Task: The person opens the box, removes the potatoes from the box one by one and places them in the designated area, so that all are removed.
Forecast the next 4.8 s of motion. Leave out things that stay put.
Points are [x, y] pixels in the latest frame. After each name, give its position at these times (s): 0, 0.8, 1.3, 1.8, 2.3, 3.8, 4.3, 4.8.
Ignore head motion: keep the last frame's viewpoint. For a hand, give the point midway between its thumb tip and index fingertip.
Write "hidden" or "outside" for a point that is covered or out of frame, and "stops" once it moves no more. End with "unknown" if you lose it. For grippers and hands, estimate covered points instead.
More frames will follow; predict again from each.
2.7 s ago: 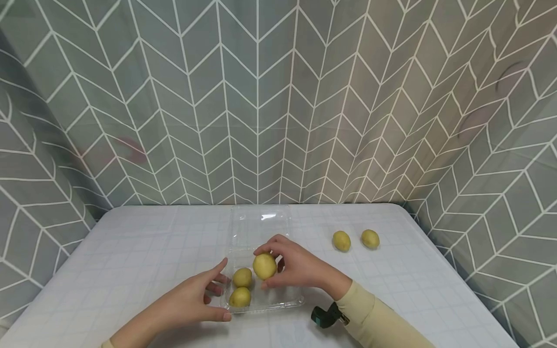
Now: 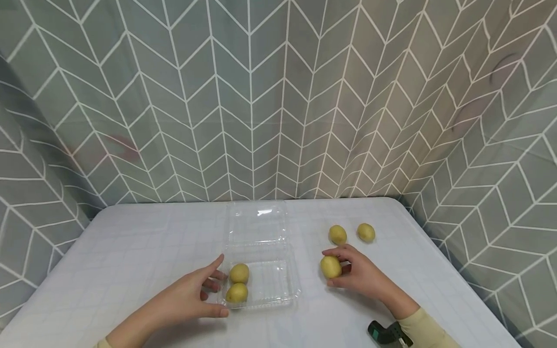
right hand: [324, 272] [323, 272] [324, 271] [325, 267] [325, 252] [253, 261] [242, 267] [235, 273]

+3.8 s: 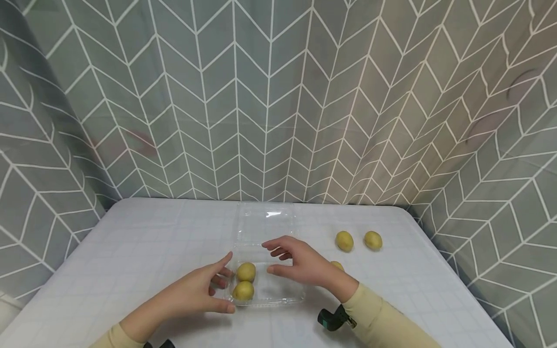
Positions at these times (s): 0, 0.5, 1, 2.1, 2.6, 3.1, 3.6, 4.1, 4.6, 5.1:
small yellow potato: [246, 272] [246, 272] [246, 272] [251, 268] [261, 259] [278, 253] [305, 247] [335, 245] [353, 253] [367, 262]
right hand: [263, 260] [251, 266] [245, 271] [243, 274] [253, 266] [270, 259] [297, 252] [328, 249] [348, 256] [362, 264]

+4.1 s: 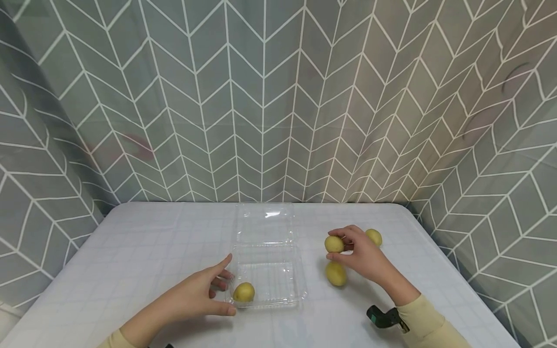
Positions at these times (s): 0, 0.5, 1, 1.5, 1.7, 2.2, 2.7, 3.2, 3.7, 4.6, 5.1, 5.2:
small yellow potato: [334, 244] [353, 251] [367, 260] [371, 264] [371, 266] stops
right hand: [327, 248] [347, 254] [361, 262] [365, 266] [365, 268] [365, 269] [365, 268] [365, 267] [368, 255] [313, 249] [270, 262] [265, 265]

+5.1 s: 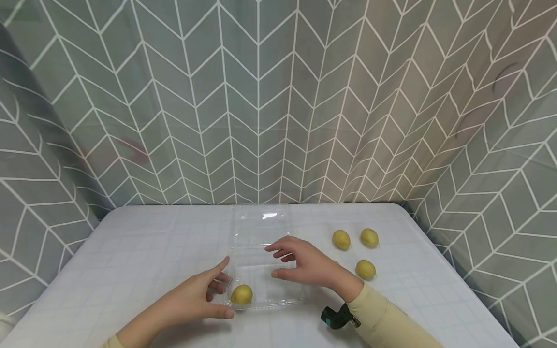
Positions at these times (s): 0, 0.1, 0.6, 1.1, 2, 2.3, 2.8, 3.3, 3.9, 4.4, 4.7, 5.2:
small yellow potato: [242, 295] [242, 295] [242, 295] [242, 295] [248, 279] [260, 269] [281, 257] [307, 252] [338, 248] [362, 248] [376, 250] [392, 255]
right hand: [267, 263] [262, 266] [246, 285] [239, 298] [243, 286] [254, 275] [275, 265] [302, 257] [334, 253] [359, 251] [374, 251] [389, 255]

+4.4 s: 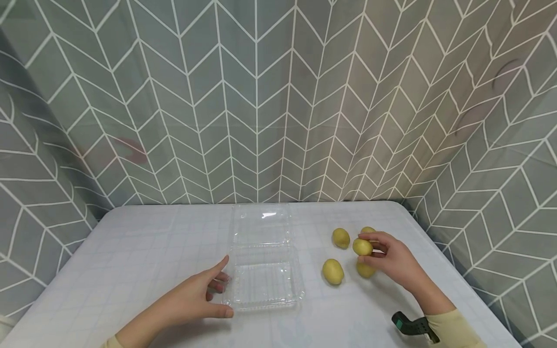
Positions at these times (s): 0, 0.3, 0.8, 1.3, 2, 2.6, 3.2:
small yellow potato: [362, 246] [376, 248] [392, 253] [395, 257] [394, 262] stops
right hand: [359, 250] [373, 250] [389, 254] [392, 259] [391, 264] stops

